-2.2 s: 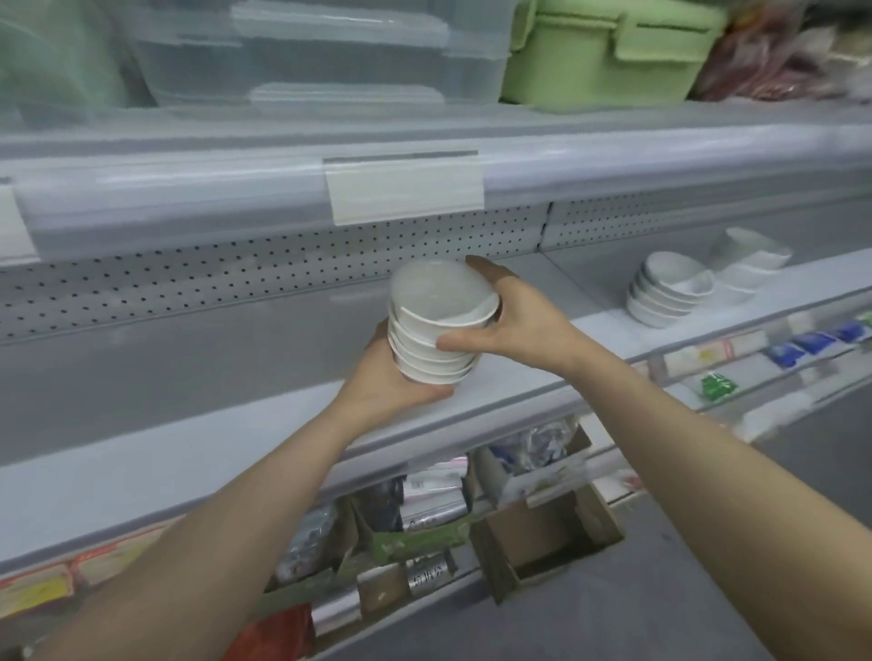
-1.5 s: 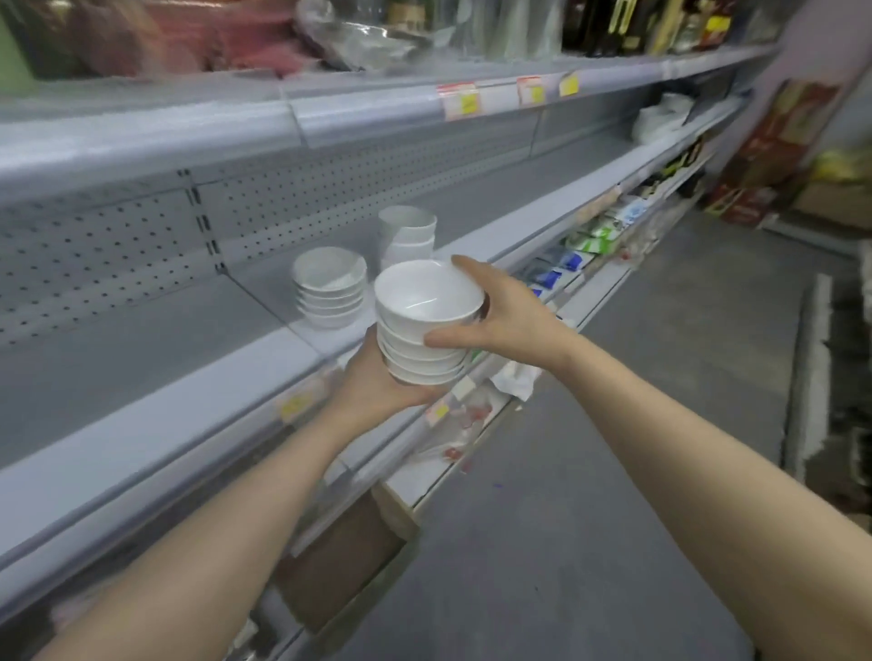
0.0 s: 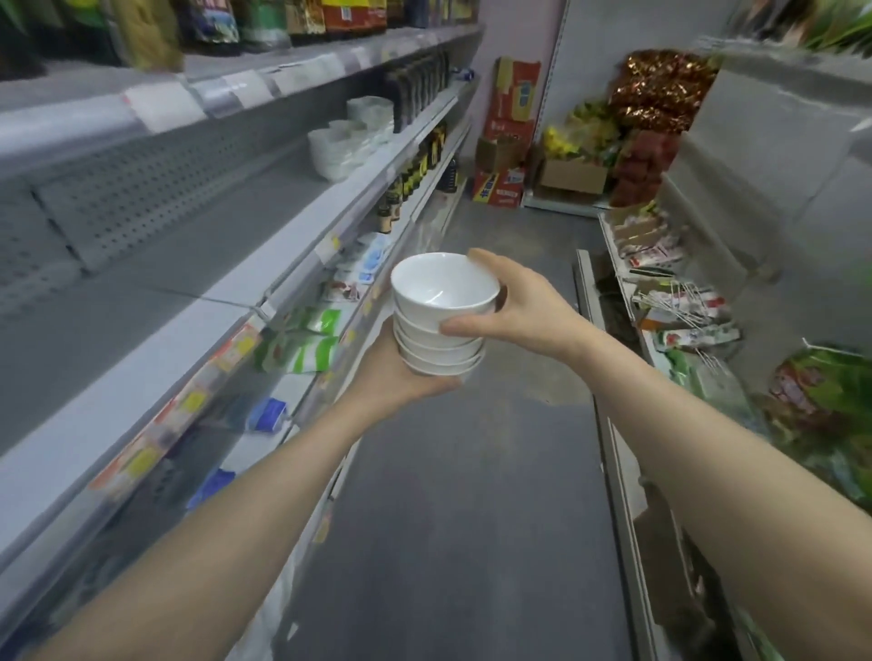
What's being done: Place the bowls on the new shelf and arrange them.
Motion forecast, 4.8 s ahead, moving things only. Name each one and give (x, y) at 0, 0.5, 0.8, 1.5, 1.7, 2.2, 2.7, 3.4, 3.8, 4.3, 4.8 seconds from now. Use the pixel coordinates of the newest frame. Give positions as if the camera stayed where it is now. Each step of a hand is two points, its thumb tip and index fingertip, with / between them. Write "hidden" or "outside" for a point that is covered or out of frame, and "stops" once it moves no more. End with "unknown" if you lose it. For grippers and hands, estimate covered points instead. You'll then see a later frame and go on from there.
stack of five white bowls: (443, 313) (425, 209) (404, 175) (355, 162) (340, 163) (318, 163) (307, 165) stops
left hand: (464, 379)/(439, 312) (441, 244)/(427, 208) (413, 208)/(405, 176) (385, 171)/(364, 141) (370, 172)/(348, 143) (347, 177)/(331, 172) (339, 177)/(312, 159) (327, 176)/(294, 180) (339, 177)/(316, 166) (357, 213)/(332, 194) (319, 338)/(272, 324)
right hand: (441, 324)/(463, 256) (427, 198)/(435, 161) (409, 161)/(411, 140) (370, 148)/(356, 135) (356, 147)/(340, 137) (339, 137)/(321, 124) (325, 144)/(305, 133) (333, 144)/(318, 130) (360, 154)/(346, 145) (382, 179)/(358, 171) (329, 257)/(283, 254)

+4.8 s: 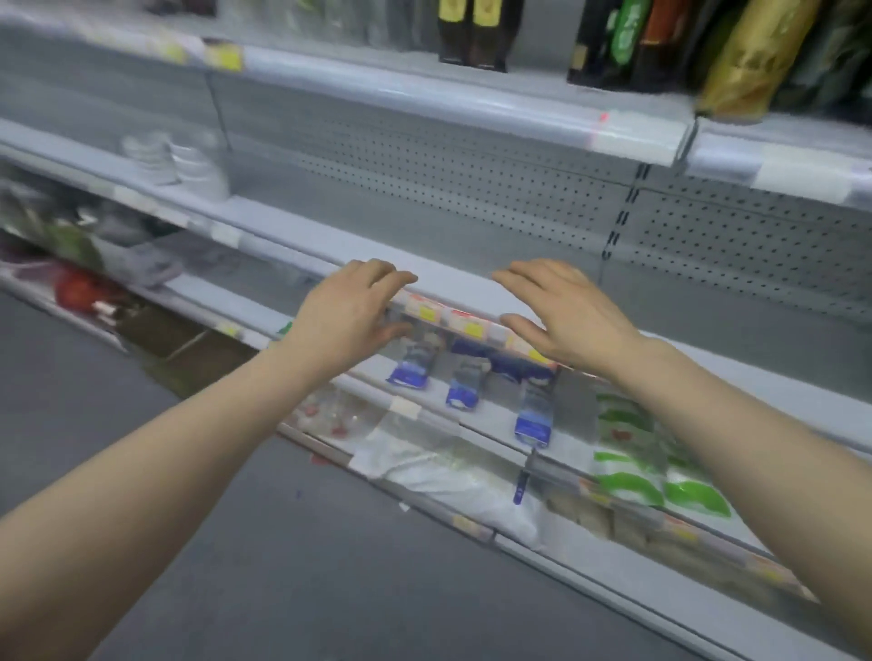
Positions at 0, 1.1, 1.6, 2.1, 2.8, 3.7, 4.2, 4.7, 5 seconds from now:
stack of three deep white bowls: (202, 169) (202, 169) (202, 169) (205, 173) (214, 169) (260, 214) (375, 304) (570, 430) (734, 449)
left hand: (404, 326)/(400, 281) (77, 177)/(65, 151) (133, 177)/(128, 154) (167, 183)/(177, 164) (168, 178)/(189, 157) (174, 215)/(200, 180) (273, 310)/(293, 261) (460, 426)/(523, 390) (618, 442)/(678, 408)
right hand: (507, 315)/(506, 281) (139, 142)/(134, 115) (149, 133)/(171, 110) (147, 145)/(195, 125) (144, 140)/(174, 125) (157, 166)/(194, 155) (256, 244)/(311, 229) (460, 347)/(526, 344) (647, 357)/(739, 362)

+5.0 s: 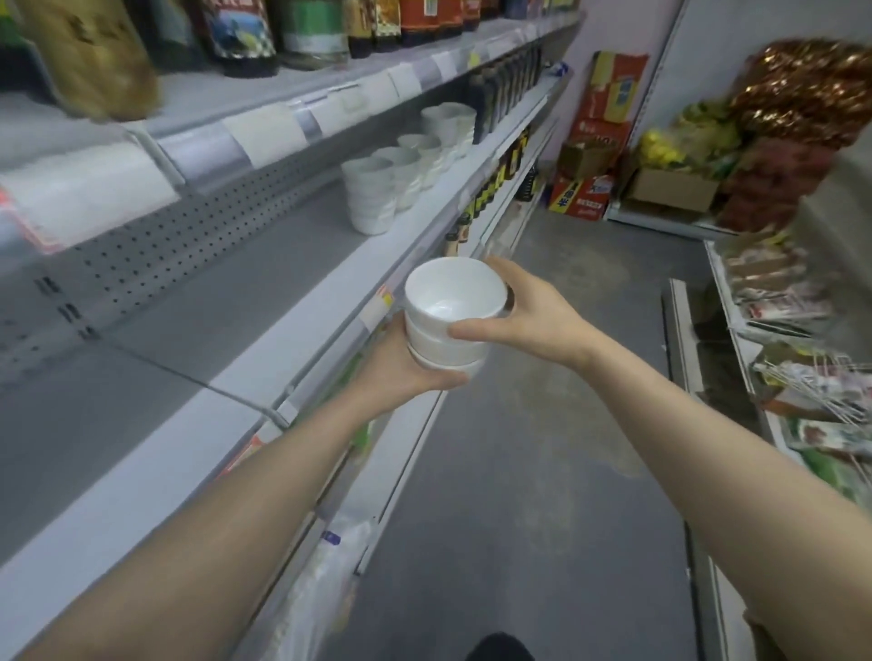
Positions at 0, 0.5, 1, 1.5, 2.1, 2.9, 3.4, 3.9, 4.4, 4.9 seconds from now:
stack of three deep white bowls: (452, 313) (444, 237) (379, 227) (341, 221) (328, 229) (332, 217) stops
left hand: (463, 382)/(453, 327) (467, 275)/(436, 238) (415, 250)/(381, 216) (374, 247)/(338, 221) (367, 243)/(317, 229) (328, 285)/(295, 264) (376, 553)/(292, 570) unknown
right hand: (448, 322)/(462, 269) (457, 230)/(456, 199) (400, 217)/(382, 194) (371, 202)/(349, 180) (358, 206)/(349, 187) (369, 234)/(344, 208) (377, 408)/(316, 390) unknown

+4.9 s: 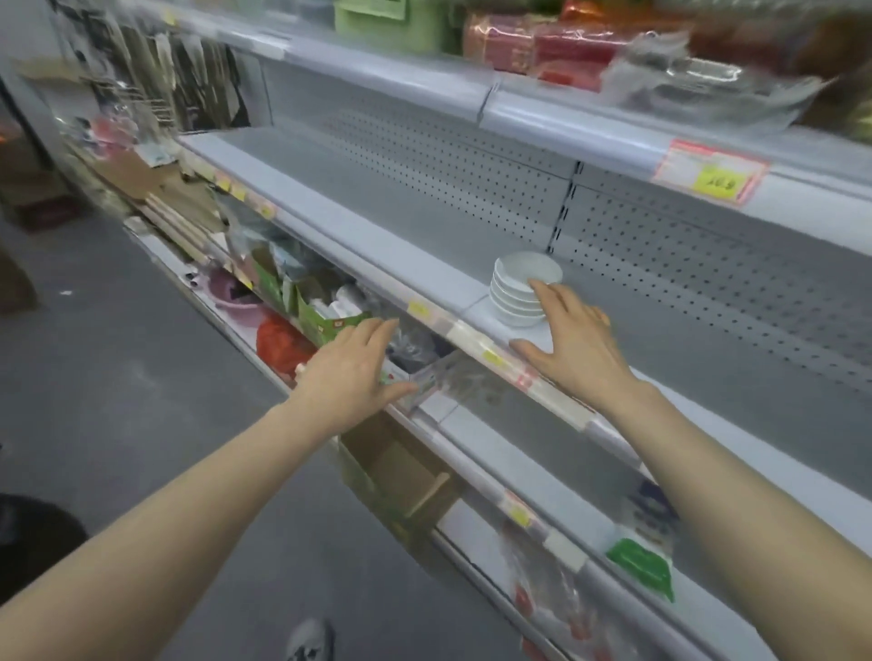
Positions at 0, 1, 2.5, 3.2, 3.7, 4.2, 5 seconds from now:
stack of shallow white bowls with dark rim lines: (522, 289) (531, 292) (566, 324) outside hidden hidden hidden
left hand: (417, 385)/(391, 319) (504, 317)/(518, 276) (505, 338)/(559, 302) outside unknown
right hand: (515, 340)/(536, 282) (505, 285)/(545, 257) (518, 295)/(586, 280) outside unknown

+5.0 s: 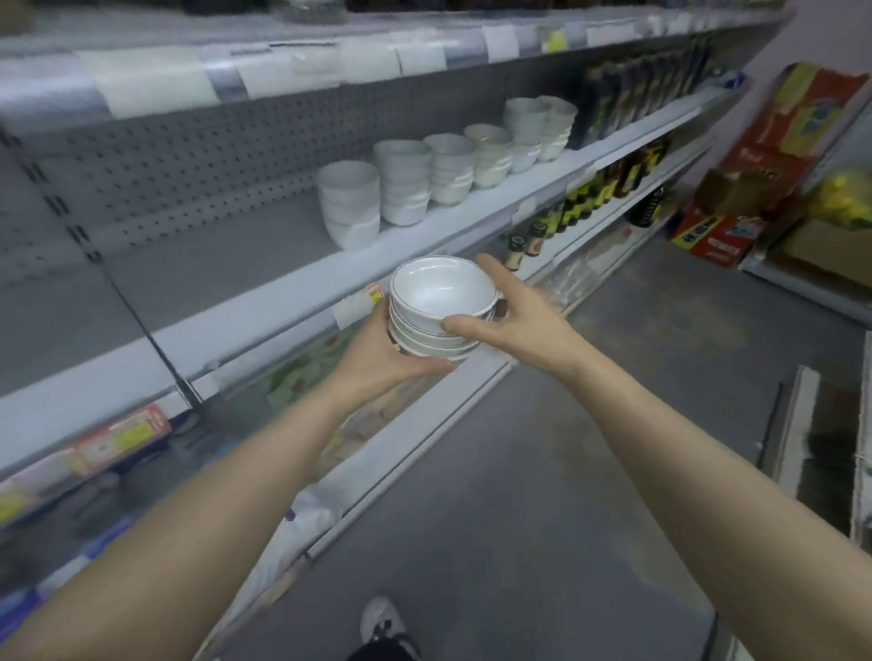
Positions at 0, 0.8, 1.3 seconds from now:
stack of shallow white bowls with dark rim lines: (441, 308) (282, 243) (271, 233)
left hand: (448, 368)/(432, 303) (303, 289)/(285, 246) (301, 266)/(274, 248)
right hand: (453, 322)/(467, 272) (287, 248)/(285, 225) (273, 240)/(276, 204)

